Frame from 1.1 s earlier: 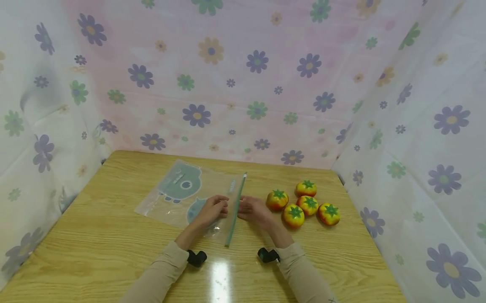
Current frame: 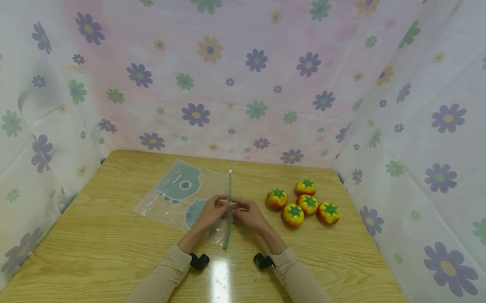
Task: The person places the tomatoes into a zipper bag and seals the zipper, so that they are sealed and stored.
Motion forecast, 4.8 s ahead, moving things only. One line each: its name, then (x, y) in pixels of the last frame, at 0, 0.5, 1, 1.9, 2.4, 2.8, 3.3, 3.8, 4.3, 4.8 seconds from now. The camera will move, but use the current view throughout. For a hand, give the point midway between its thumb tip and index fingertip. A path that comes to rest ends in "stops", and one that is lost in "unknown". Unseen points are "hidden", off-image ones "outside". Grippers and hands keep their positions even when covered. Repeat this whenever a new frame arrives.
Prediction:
clear zipper bag with green cartoon print: (189, 199) (189, 202) (189, 201) (189, 202) (190, 203) (191, 203) (200, 200) (199, 199) (198, 199) (194, 205)
left hand: (234, 202) (231, 203) (229, 200) (232, 197) (228, 195) (221, 191) (203, 182) (195, 182) (195, 185) (207, 191)
right hand: (235, 207) (233, 207) (232, 204) (231, 200) (233, 199) (236, 197) (247, 194) (246, 197) (245, 201) (242, 200)

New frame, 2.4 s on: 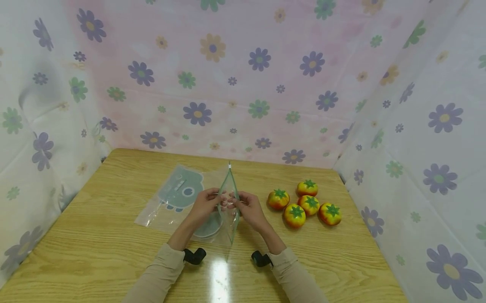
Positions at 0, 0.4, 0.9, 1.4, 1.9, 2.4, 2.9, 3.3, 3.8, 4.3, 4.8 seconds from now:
clear zipper bag with green cartoon print: (191, 203) (193, 203) (201, 200) (200, 199) (199, 199) (195, 205) (192, 207) (189, 211) stops
left hand: (229, 195) (223, 191) (204, 182) (197, 182) (197, 185) (208, 190) (218, 195) (220, 194) stops
right hand: (235, 199) (238, 197) (248, 194) (247, 197) (247, 201) (243, 200) (240, 200) (239, 203) (238, 203) (246, 198) (264, 191)

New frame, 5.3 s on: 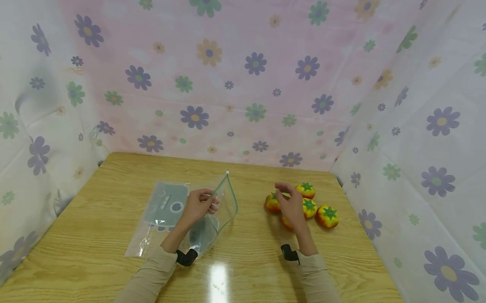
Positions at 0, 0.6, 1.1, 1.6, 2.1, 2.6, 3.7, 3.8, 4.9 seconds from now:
red-yellow tomato with green top: (275, 202) (273, 202) (265, 203) (259, 203) (258, 204) (257, 204) (254, 205) (254, 205) (245, 199)
right hand: (280, 188) (280, 195) (267, 199) (264, 202) (262, 204) (262, 203) (260, 204) (260, 204) (253, 199)

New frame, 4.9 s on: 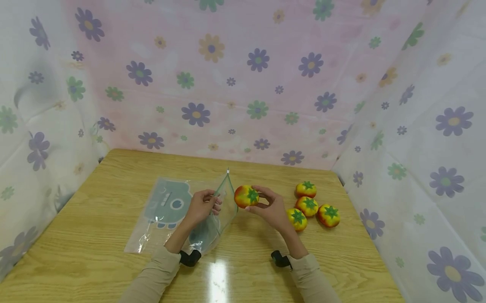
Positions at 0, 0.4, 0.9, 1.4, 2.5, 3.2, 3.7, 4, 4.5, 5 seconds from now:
clear zipper bag with green cartoon print: (184, 215) (184, 214) (185, 214) (185, 213) (189, 205) (189, 208) stops
red-yellow tomato with green top: (246, 197) (237, 202) (231, 206) (232, 207) (231, 212) (231, 209) (229, 211) (228, 210) (227, 207) (217, 213)
right hand: (254, 198) (244, 202) (238, 206) (237, 208) (234, 213) (234, 210) (234, 212) (234, 210) (234, 206) (227, 207)

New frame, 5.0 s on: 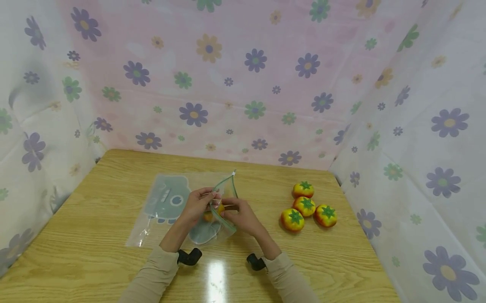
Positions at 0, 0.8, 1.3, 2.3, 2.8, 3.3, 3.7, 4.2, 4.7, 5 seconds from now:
right hand: (225, 207) (248, 191) (272, 188) (296, 210) (298, 217) (294, 217) stops

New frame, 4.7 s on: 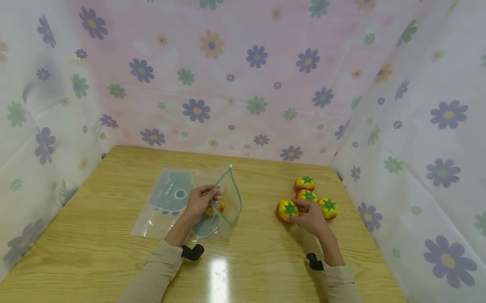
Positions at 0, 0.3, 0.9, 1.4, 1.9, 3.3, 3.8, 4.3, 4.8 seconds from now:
red-yellow tomato with green top: (287, 211) (287, 211) (282, 209) (276, 207) (272, 208) (247, 210) (240, 207) (235, 199) (234, 203)
right hand: (294, 209) (294, 209) (289, 209) (283, 209) (280, 209) (255, 211) (248, 208) (244, 199) (242, 203)

